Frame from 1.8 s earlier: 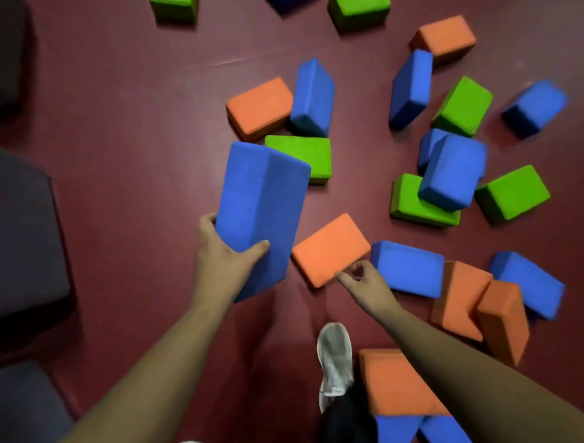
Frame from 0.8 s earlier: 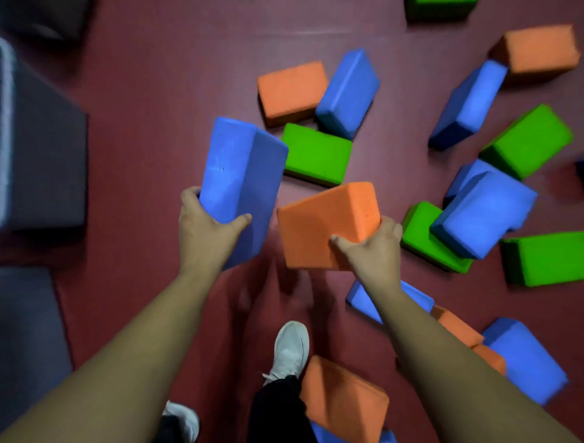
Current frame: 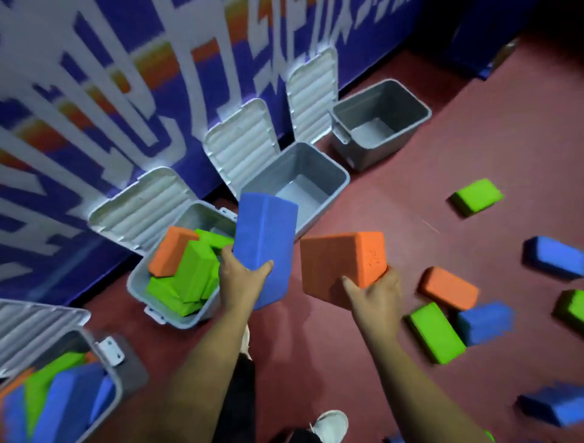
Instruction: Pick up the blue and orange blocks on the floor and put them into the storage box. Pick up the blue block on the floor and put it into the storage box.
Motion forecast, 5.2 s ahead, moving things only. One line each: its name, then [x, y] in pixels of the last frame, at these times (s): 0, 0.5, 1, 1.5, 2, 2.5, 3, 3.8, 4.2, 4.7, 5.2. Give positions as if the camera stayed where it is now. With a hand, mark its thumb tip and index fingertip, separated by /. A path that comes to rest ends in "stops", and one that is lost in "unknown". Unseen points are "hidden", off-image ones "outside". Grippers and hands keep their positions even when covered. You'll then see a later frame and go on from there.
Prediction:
blue foam block: [265, 245] [175, 225] [196, 230] [208, 228] [206, 222] stops
orange foam block: [342, 265] [199, 203] [211, 223] [227, 226] stops
blue foam block: [485, 322] [485, 322] [485, 322] [485, 322] [485, 322] [485, 322] [485, 322] [485, 322] [488, 323] [561, 359] [566, 356]
blue foam block: [554, 404] [554, 404] [554, 404] [554, 404] [554, 404] [554, 404] [554, 404] [554, 404] [554, 404] [558, 402] [566, 401]
left hand: [272, 262]/[237, 249] [172, 214]/[153, 219] [189, 215]/[180, 212] [203, 230]/[198, 217] [251, 193]/[248, 186] [528, 296]/[522, 278] outside [519, 317]/[507, 301] [508, 328]/[493, 314] [569, 366]/[566, 347] [561, 360]/[557, 339]
right hand: [344, 280]/[377, 273] [189, 215]/[208, 197] [204, 231]/[214, 217] [219, 230]/[231, 226] [288, 206]/[305, 205] outside outside [528, 340]/[528, 349] [487, 330]/[486, 331] [563, 390]/outside [579, 394]/outside

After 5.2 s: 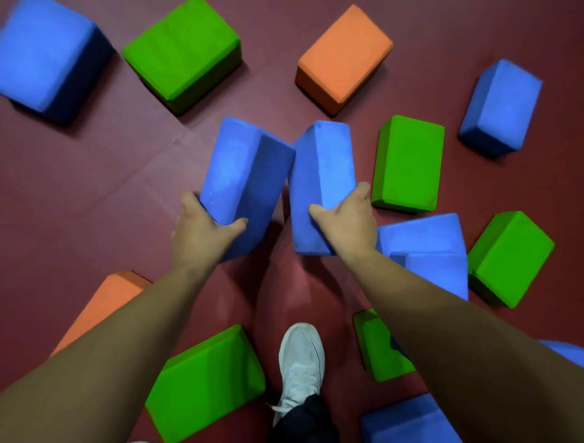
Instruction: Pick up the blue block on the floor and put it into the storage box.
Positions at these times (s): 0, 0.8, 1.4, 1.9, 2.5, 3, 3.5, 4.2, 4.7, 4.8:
blue foam block: [245, 185] hidden hidden hidden hidden hidden hidden outside hidden hidden
blue foam block: [322, 185] hidden hidden hidden hidden hidden hidden outside outside outside

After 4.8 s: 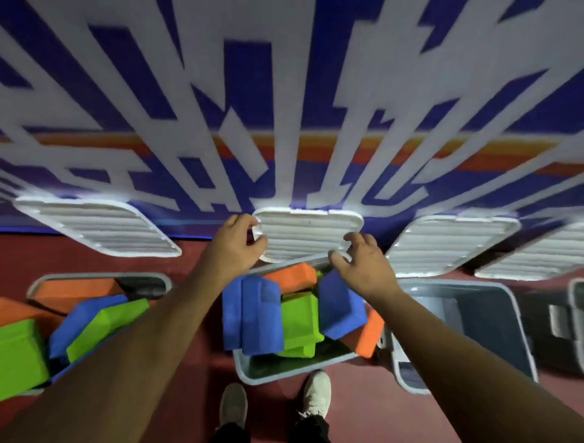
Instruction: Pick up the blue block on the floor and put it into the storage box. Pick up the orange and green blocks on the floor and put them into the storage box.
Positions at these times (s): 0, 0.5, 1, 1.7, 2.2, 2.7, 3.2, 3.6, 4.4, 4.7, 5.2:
left hand: [263, 238]/[256, 226] [560, 225]/[547, 186] unknown
right hand: [328, 250]/[341, 240] outside unknown

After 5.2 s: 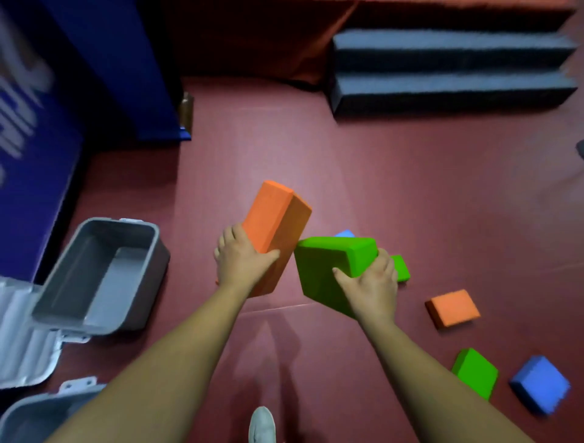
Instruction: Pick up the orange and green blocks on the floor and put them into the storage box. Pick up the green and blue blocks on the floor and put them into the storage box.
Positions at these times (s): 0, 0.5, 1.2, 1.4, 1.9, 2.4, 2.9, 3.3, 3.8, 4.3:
orange foam block: [272, 234] [68, 242] outside outside outside outside outside outside outside hidden
green foam block: [334, 272] [167, 218] outside outside outside outside outside outside outside hidden
left hand: [277, 249]/[241, 228] [85, 255]/[10, 262] outside outside outside outside outside outside outside [11, 109]/outside
right hand: [335, 270]/[380, 253] [163, 213]/[199, 175] outside outside outside outside outside outside outside [159, 105]/[190, 95]

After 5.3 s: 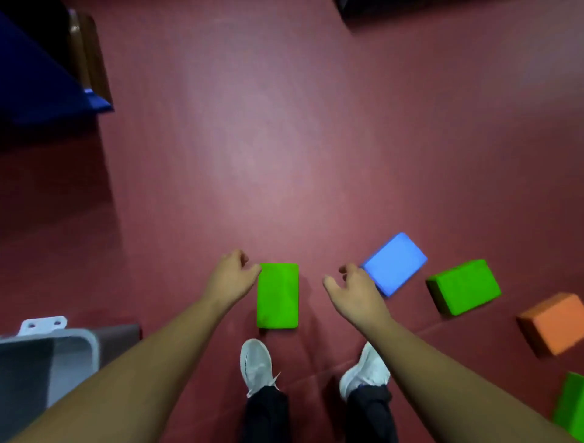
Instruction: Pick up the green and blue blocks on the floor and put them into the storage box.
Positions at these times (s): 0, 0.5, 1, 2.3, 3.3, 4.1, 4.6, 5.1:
green foam block: [277, 295] [279, 294] [348, 246] [478, 25] hidden hidden hidden outside
blue foam block: [394, 264] [394, 264] [394, 264] outside hidden hidden hidden outside
left hand: [255, 266]/[247, 269] [269, 286]/[266, 291] [354, 244]/[336, 234] [524, 34]/outside unknown
right hand: [323, 279]/[338, 276] [287, 272]/[290, 282] [373, 246]/[367, 259] outside unknown

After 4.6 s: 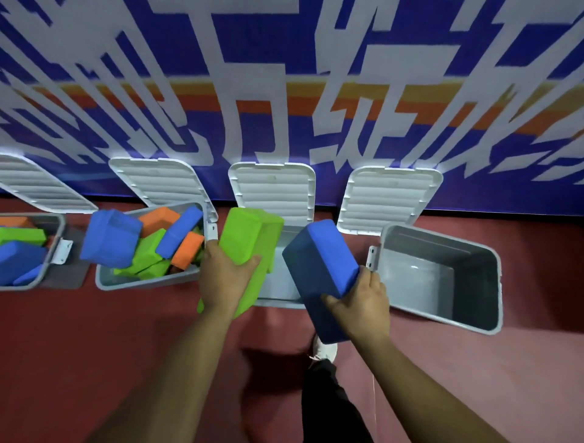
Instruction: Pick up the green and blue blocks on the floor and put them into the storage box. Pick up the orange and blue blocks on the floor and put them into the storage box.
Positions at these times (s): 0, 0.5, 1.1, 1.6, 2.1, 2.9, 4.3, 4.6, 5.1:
green foam block: [245, 256] [261, 229] [277, 256] [291, 246] [287, 263] [291, 263] hidden hidden hidden
blue foam block: [322, 277] [300, 241] [301, 254] [302, 251] [302, 251] [302, 251] hidden hidden hidden
left hand: [262, 254]/[224, 247] [267, 230]/[247, 232] [281, 257]/[262, 248] [298, 239]/[284, 225] [292, 253]/[283, 241] [281, 249]/[276, 245] outside unknown
right hand: [323, 296]/[356, 276] [303, 256]/[321, 246] [303, 262]/[315, 259] [312, 263]/[317, 262] [303, 263]/[309, 263] [302, 257]/[309, 255] outside outside outside

